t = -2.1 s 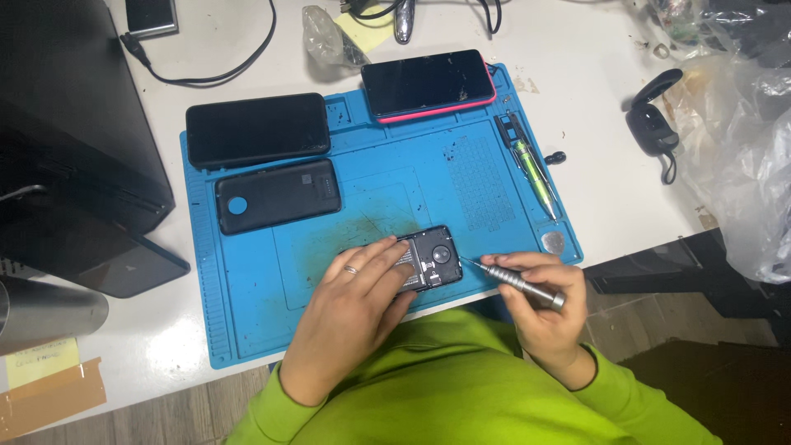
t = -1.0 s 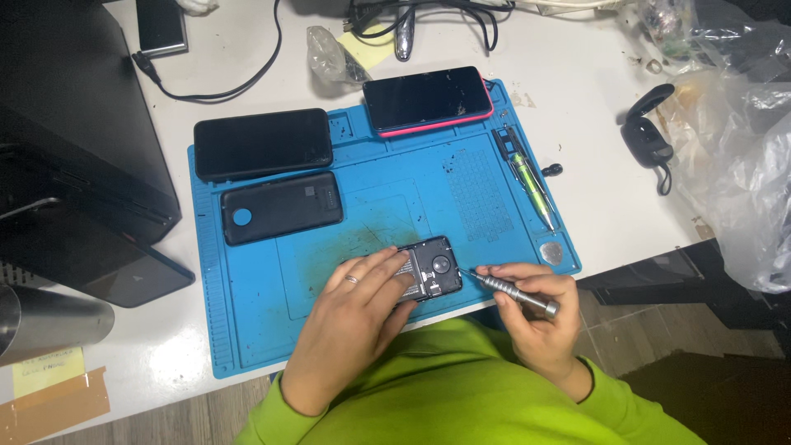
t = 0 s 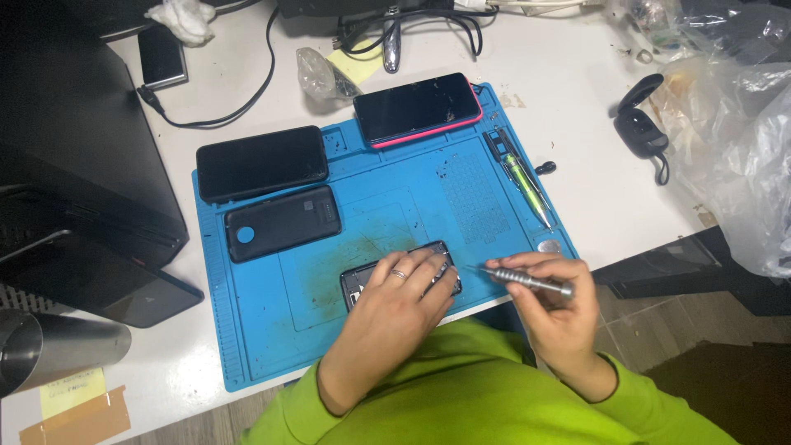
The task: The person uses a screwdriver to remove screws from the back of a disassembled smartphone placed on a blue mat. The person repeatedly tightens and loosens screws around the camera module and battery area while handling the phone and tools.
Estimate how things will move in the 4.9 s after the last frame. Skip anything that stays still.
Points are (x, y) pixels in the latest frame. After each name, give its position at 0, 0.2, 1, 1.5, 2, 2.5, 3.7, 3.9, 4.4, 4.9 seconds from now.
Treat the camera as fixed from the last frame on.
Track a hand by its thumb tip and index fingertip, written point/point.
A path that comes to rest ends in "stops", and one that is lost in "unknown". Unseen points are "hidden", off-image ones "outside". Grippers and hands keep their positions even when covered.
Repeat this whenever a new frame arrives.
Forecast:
silver precision screwdriver: (526, 279) (538, 270) (507, 244) (479, 234) (476, 240) (477, 249) (475, 254) (472, 258) (475, 241) (473, 251)
left hand: (453, 298)/(453, 272) (454, 295)/(454, 271) (435, 300)/(451, 277) (433, 301)/(447, 283) (432, 301)/(447, 282) (431, 303)/(445, 284) (440, 353)/(449, 338) stops
right hand: (513, 290)/(533, 275) (525, 278)/(545, 265) (499, 260)/(541, 202) (469, 252)/(499, 203) (465, 263)/(494, 212) (459, 271)/(488, 229) (465, 275)/(487, 235) (465, 274)/(482, 235) (452, 262)/(491, 213) (469, 267)/(480, 225)

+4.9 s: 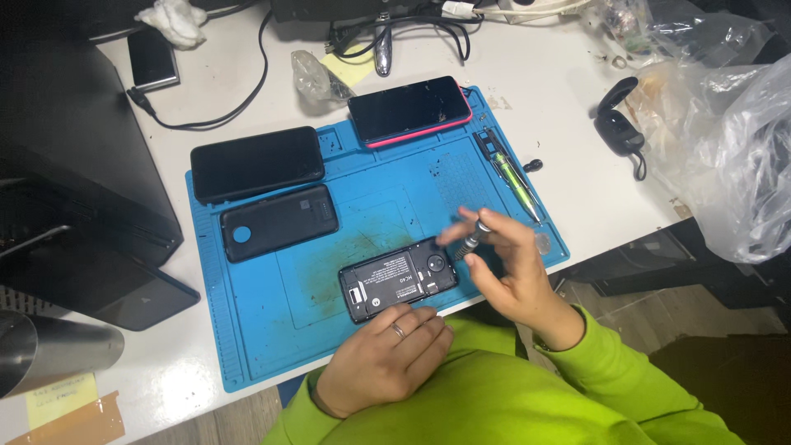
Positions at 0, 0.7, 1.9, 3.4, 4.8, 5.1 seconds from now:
silver precision screwdriver: (472, 241) (462, 253) (432, 178) (474, 229) (482, 245) (477, 265)
left hand: (446, 342)/(449, 332) (446, 346)/(451, 332) (441, 343)/(446, 334) (440, 336)/(445, 329) (443, 313)/(447, 284) (443, 313)/(446, 285)
right hand: (468, 258)/(479, 216) (464, 272)/(466, 235) (415, 199)/(437, 146) (451, 246)/(477, 193) (460, 270)/(497, 212) (480, 282)/(488, 247)

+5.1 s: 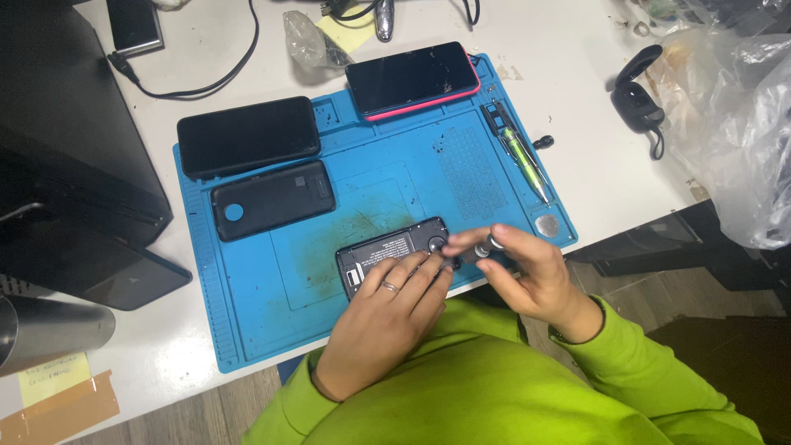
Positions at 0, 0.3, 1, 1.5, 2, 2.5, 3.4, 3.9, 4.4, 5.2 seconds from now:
silver precision screwdriver: (482, 248) (481, 256) (487, 257) (491, 255) (491, 262) (498, 248) (490, 251) (489, 250) (487, 242) (471, 271)
left hand: (445, 297)/(448, 269) (443, 299)/(447, 273) (447, 300)/(447, 276) (443, 300)/(443, 278) (442, 303)/(444, 278) (444, 304)/(444, 281) (448, 305)/(446, 284) (446, 308)/(444, 285) (444, 305)/(443, 281) (443, 302)/(442, 278)
right hand: (484, 267)/(495, 231) (483, 271)/(506, 236) (486, 274)/(510, 241) (473, 269)/(519, 239) (481, 271)/(518, 247) (474, 262)/(524, 227) (486, 261)/(508, 225) (463, 260)/(514, 227) (491, 257)/(512, 215) (456, 278)/(483, 268)

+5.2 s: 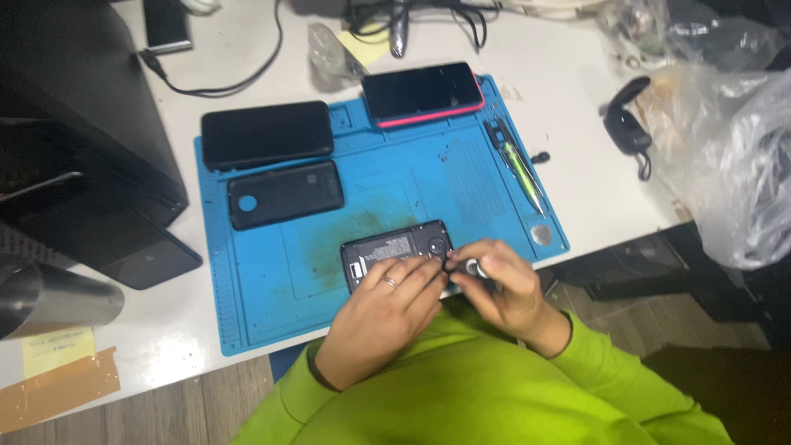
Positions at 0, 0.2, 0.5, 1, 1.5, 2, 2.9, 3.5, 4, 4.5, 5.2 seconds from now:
silver precision screwdriver: (471, 267) (481, 267) (498, 219) (517, 193) (510, 193) (437, 152) (432, 153) (481, 196) (486, 301) (476, 302) (470, 305)
left hand: (442, 297)/(443, 274) (439, 297)/(443, 273) (446, 321)/(443, 299) (455, 331)/(412, 334) (450, 321)/(412, 328) (451, 330)/(416, 333) (449, 331)/(415, 331) (450, 333)/(414, 332) (442, 320)/(413, 330) (451, 329)/(413, 330) (451, 329)/(412, 329)
right hand: (456, 275)/(484, 261) (477, 276)/(503, 255) (476, 236)/(528, 185) (503, 201)/(558, 150) (492, 204)/(547, 153) (418, 171)/(445, 102) (416, 171)/(436, 105) (461, 207)/(483, 159) (467, 304)/(492, 305) (457, 307)/(480, 300) (450, 310)/(473, 299)

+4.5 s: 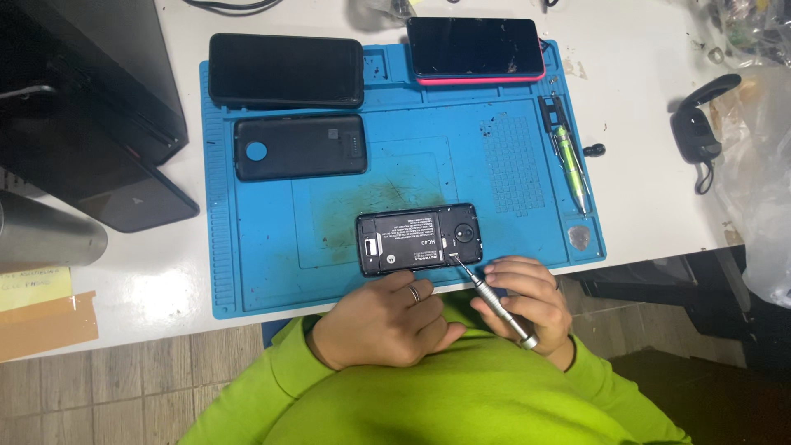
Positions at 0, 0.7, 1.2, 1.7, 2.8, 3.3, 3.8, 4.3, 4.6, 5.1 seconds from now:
silver precision screwdriver: (497, 305) (490, 308) (495, 310) (513, 264) (484, 251) (468, 259) (469, 253) (467, 258) (478, 259) (477, 256)
left hand: (468, 333)/(425, 326) (467, 333)/(424, 324) (445, 278)/(445, 259) (437, 279)/(440, 269) (435, 280)/(439, 268) (433, 278)/(439, 269) (431, 287)/(439, 284) (449, 329)/(450, 319) (456, 332)/(448, 317) (452, 327)/(438, 318)
right hand: (474, 306)/(503, 305) (466, 309)/(495, 304) (470, 309)/(498, 305) (490, 275)/(553, 228) (471, 271)/(511, 221) (474, 275)/(490, 246) (442, 266)/(481, 237) (436, 267)/(466, 257) (454, 273)/(502, 239) (446, 267)/(508, 237)

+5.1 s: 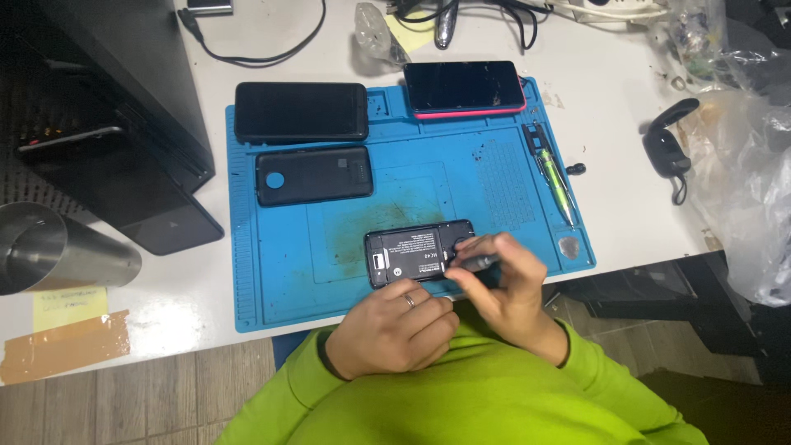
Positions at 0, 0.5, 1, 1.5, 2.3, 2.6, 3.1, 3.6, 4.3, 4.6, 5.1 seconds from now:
silver precision screwdriver: (476, 262) (477, 258) (478, 262) (479, 251) (522, 108) (513, 115) (549, 107) (554, 122) (551, 121) (564, 120) (543, 192)
left hand: (458, 326)/(444, 321) (455, 323)/(443, 323) (456, 322)/(444, 321) (450, 326)/(454, 319) (455, 330)/(454, 324) (455, 330)/(456, 322) (453, 325)/(455, 323) (456, 329)/(458, 318) (459, 330)/(457, 319) (460, 333)/(457, 322) (461, 329)/(461, 316)
right hand: (450, 276)/(502, 241) (474, 270)/(495, 235) (462, 273)/(503, 243) (463, 270)/(492, 219) (503, 119)/(538, 65) (489, 130)/(522, 75) (524, 120)/(577, 61) (530, 134)/(580, 82) (533, 130)/(577, 81) (545, 128)/(594, 83) (540, 203)/(564, 152)

